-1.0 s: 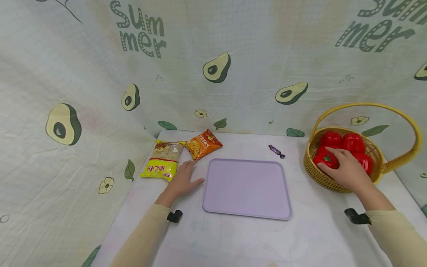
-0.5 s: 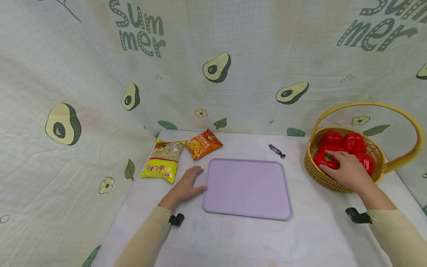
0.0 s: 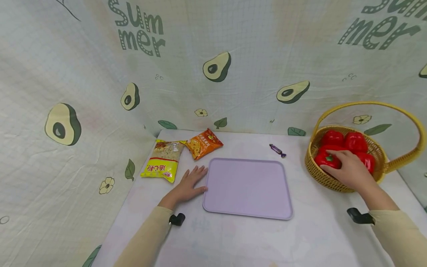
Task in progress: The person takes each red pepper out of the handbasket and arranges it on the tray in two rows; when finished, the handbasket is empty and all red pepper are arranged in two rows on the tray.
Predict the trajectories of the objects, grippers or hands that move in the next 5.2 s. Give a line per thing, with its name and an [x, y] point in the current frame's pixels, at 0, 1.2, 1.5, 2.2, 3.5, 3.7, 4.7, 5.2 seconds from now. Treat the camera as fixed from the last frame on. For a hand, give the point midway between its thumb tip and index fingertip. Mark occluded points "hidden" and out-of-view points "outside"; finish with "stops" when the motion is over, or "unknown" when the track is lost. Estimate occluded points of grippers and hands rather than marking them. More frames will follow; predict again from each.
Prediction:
red bell pepper: [328, 160] [329, 155] [329, 154] [311, 156] [270, 162] [263, 162] [238, 161] [227, 160]
right hand: [329, 162] [331, 152] [331, 151] [314, 154] [272, 160] [263, 161] [237, 160] [226, 159]

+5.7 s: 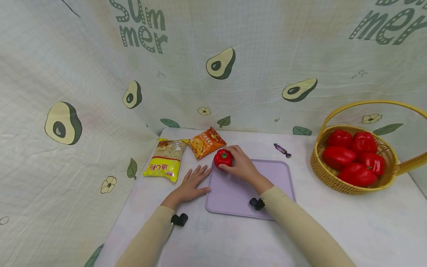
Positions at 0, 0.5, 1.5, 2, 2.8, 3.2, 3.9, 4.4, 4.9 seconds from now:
right hand: [222, 158] [222, 158] [226, 159] [237, 158] [260, 160] [275, 160] [310, 159] [335, 160] [363, 163]

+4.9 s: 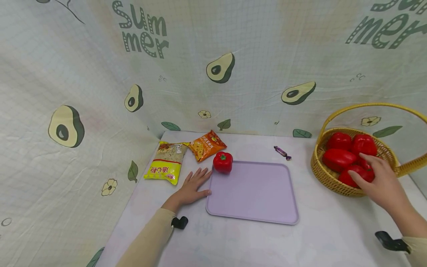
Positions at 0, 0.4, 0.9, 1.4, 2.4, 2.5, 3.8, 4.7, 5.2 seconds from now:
red bell pepper: [356, 177] [355, 176] [345, 173] [344, 172] [343, 171] [343, 172] [343, 165] [328, 163] [313, 166]
right hand: [362, 165] [362, 169] [352, 166] [349, 167] [347, 169] [347, 169] [345, 162] [329, 162] [314, 165]

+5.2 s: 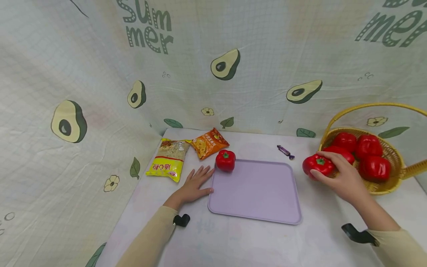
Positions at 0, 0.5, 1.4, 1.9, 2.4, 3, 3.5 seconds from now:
red bell pepper: [318, 166] [300, 170] [274, 165] [261, 162] [255, 161] [252, 160] [252, 160]
right hand: [319, 165] [300, 168] [273, 164] [259, 161] [254, 159] stops

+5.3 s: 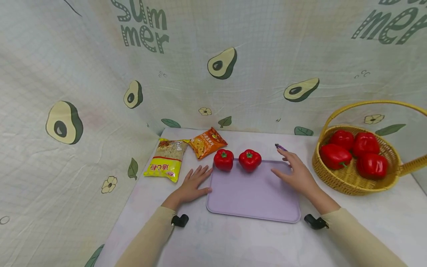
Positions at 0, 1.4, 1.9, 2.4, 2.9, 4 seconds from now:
right hand: [277, 160] [331, 153] [339, 154] [339, 155] [342, 156] [349, 153]

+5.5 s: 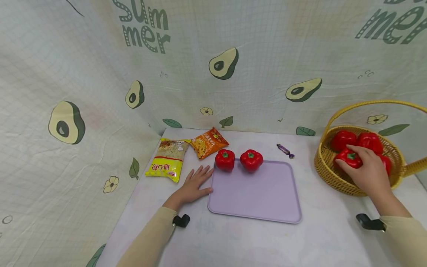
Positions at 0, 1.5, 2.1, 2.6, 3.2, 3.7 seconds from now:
red bell pepper: [348, 159] [344, 158] [328, 162] [313, 165] [295, 167] [285, 166]
right hand: [349, 153] [343, 151] [329, 155] [312, 162] [293, 163] [282, 163]

